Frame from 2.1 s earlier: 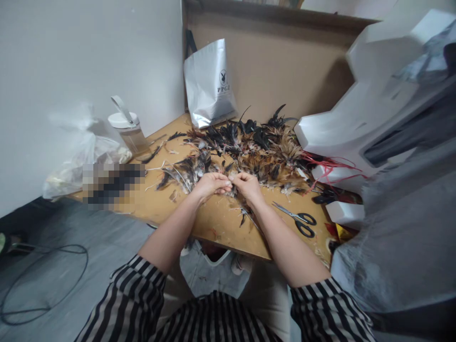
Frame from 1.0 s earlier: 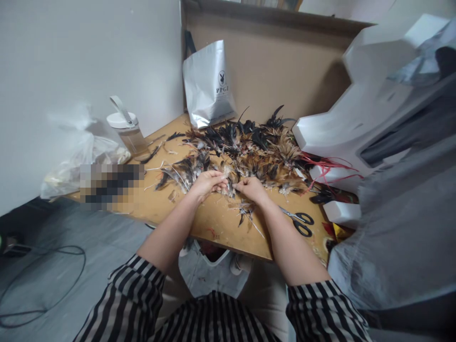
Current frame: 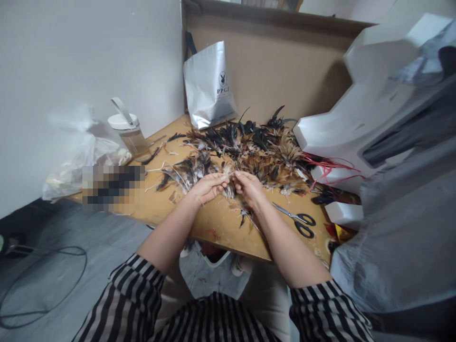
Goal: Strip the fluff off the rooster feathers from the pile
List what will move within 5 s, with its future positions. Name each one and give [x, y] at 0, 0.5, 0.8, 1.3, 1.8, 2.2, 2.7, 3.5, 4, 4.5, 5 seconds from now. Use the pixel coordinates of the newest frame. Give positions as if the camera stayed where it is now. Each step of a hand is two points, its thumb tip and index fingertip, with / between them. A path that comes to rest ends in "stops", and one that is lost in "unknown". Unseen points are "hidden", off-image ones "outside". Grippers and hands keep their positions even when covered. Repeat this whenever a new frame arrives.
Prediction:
bunch of brown and white feathers: [227, 174] [228, 175] [231, 176] [231, 176] [230, 175] [230, 175] [229, 176] [220, 167] [223, 169] [227, 174] [227, 174]
brown rooster feather: hidden hidden hidden hidden hidden hidden hidden [229, 186] [234, 177] [237, 170] [232, 174]
right hand: [236, 173]/[234, 177] [234, 177]/[236, 179] [237, 175]/[241, 179] [233, 177]/[236, 182] [232, 178]/[235, 183] [231, 178]/[235, 183] [233, 176]/[234, 180] [230, 183]/[232, 185] [236, 177]/[237, 181] [243, 170]/[243, 175] [234, 177]/[234, 180]

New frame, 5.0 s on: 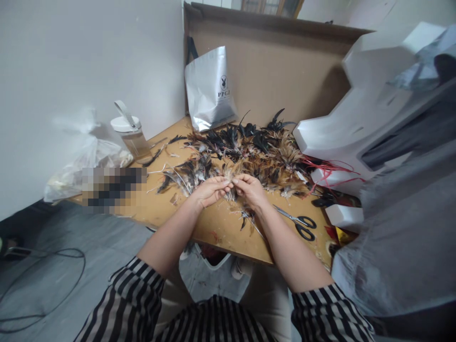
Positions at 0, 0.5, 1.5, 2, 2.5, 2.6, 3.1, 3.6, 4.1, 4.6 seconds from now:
dark-tipped rooster feather: hidden hidden hidden [235, 187] [237, 176] [240, 172] [235, 175] hidden hidden hidden
left hand: [229, 184]/[230, 182] [232, 183]/[231, 183] [234, 185]/[234, 187] [225, 176]/[226, 177] [226, 178]/[227, 178] [228, 181]/[228, 180] [231, 186]/[231, 186] [229, 185]/[230, 186] [234, 188]/[234, 191] [226, 182]/[226, 183]
right hand: [235, 180]/[235, 182] [236, 178]/[238, 182] [235, 179]/[237, 184] [237, 188]/[237, 191] [240, 182]/[239, 185] [242, 178]/[241, 182] [237, 177]/[236, 182] [237, 181]/[238, 186] [234, 182]/[235, 186] [235, 193]/[236, 196]

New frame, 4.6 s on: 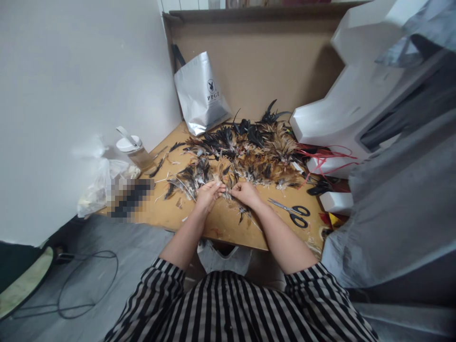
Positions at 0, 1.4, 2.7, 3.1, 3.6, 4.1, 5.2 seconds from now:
dark rooster feather: hidden hidden [228, 194] [232, 185] [234, 185] [231, 184] hidden
right hand: [232, 192]/[234, 194] [228, 184]/[230, 187] [230, 192]/[232, 194] [234, 183]/[236, 186] [235, 179]/[237, 183] [231, 182]/[238, 188] [224, 190]/[220, 188]

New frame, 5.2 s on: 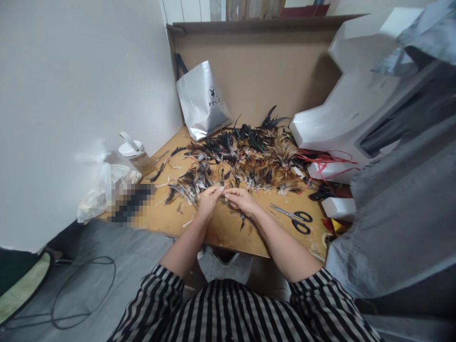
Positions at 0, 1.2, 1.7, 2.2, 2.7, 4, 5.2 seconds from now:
dark rooster feather: hidden hidden hidden hidden hidden [226, 195] [232, 187]
right hand: [225, 196]/[222, 194] [229, 198]/[230, 200] [235, 186]/[235, 190] [229, 192]/[230, 195] [230, 191]/[230, 193] [228, 196]/[229, 198] [233, 192]/[235, 191]

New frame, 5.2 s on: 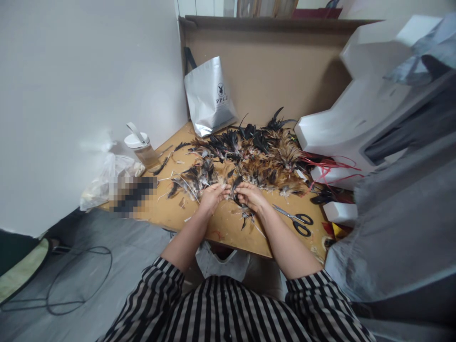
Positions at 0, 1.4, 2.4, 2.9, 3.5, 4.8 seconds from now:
bunch of brown and white feathers: [222, 182] [228, 186] [228, 185] [231, 184] [231, 184] [224, 181]
left hand: [226, 186]/[228, 186] [231, 192]/[233, 194] [231, 191]/[232, 193] [233, 193]/[235, 198] [234, 193]/[237, 194] [225, 186]/[227, 184]

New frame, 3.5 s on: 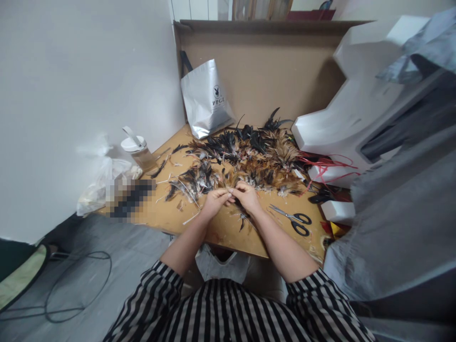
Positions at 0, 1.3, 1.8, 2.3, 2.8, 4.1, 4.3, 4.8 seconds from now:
bunch of brown and white feathers: [229, 185] [221, 183] [225, 186] [224, 186] [228, 186] [219, 180] [220, 179] [214, 179]
dark rooster feather: hidden [234, 188] [230, 180] [227, 179] hidden hidden hidden hidden
left hand: [231, 195]/[234, 196] [222, 187]/[225, 186] [228, 192]/[231, 192] [226, 192]/[228, 190] [230, 194]/[232, 196] [220, 186]/[222, 186] [221, 186]/[222, 186] [217, 184]/[218, 182]
right hand: [231, 189]/[236, 195] [233, 189]/[235, 192] [232, 187]/[234, 191] [233, 188]/[230, 186] [232, 187]/[235, 191] [291, 201]/[297, 205] [266, 194]/[262, 190] [225, 193]/[228, 196]

